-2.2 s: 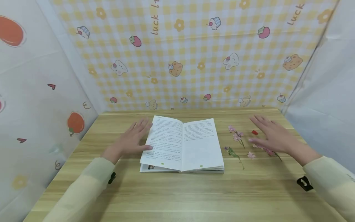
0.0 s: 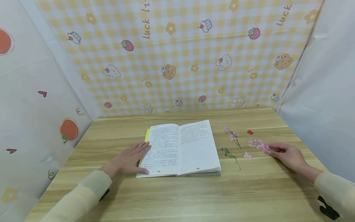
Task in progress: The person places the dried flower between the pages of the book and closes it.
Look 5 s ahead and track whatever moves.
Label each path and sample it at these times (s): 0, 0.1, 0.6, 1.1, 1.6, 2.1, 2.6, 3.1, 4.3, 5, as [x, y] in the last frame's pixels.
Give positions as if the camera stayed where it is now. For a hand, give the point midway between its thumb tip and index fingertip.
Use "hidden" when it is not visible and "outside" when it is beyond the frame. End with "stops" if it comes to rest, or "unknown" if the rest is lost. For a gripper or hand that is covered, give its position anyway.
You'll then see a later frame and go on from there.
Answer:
dense pink dried flower sprig: [260, 146] [260, 145] [261, 146] [264, 146] [263, 146] [258, 143] [241, 135] [219, 132] [191, 143] [188, 144]
right hand: [268, 149] [268, 150] [269, 150] [274, 147] [271, 147] [264, 144] [247, 138] [225, 135] [194, 145] [191, 147]

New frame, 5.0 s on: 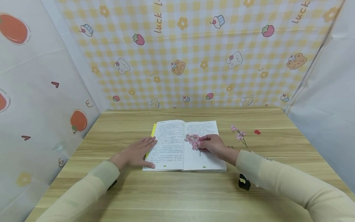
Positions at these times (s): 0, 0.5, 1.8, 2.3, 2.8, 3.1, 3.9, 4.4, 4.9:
right hand: [197, 144] [201, 141] [208, 126] [208, 127] [207, 127] [206, 125] [215, 118] [203, 131] [191, 138]

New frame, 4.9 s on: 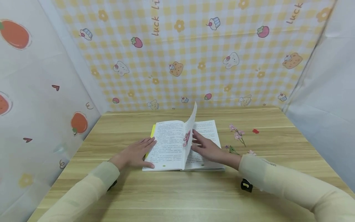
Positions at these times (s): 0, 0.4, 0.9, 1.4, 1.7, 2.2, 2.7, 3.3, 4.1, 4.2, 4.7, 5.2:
left hand: [153, 154] [152, 153] [147, 147] [147, 144] [155, 148] [160, 153] [160, 153] unknown
right hand: [189, 138] [181, 147] [175, 153] unknown

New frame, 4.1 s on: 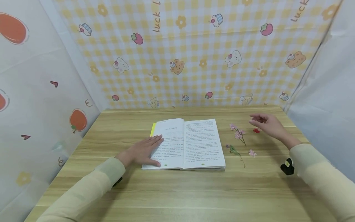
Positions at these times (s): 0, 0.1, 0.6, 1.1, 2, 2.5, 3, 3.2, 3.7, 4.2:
small red dried flower: [256, 131] [256, 131] [256, 131] [256, 130] [256, 130] [256, 129] [248, 123] [243, 122] [222, 127] [202, 135]
right hand: [250, 119] [252, 120] [256, 126] [255, 129] [255, 131] [256, 127] [247, 122] [241, 121] [220, 125] [200, 134]

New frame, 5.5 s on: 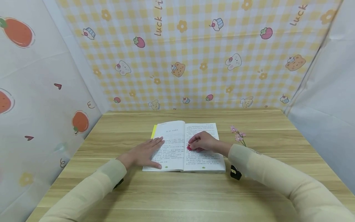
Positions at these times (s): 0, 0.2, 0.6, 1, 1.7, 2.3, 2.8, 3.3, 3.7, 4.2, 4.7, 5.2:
right hand: [188, 147] [189, 146] [197, 135] [206, 126] [208, 127] [208, 127] [208, 119] [211, 119] [208, 122] [191, 137] [180, 148] [177, 153]

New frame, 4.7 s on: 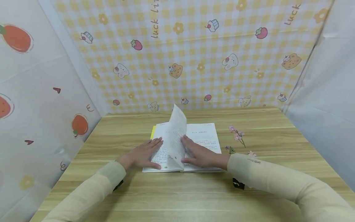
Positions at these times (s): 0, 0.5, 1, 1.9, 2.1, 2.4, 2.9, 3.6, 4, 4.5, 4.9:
left hand: [159, 155] [153, 153] [149, 150] [165, 154] stops

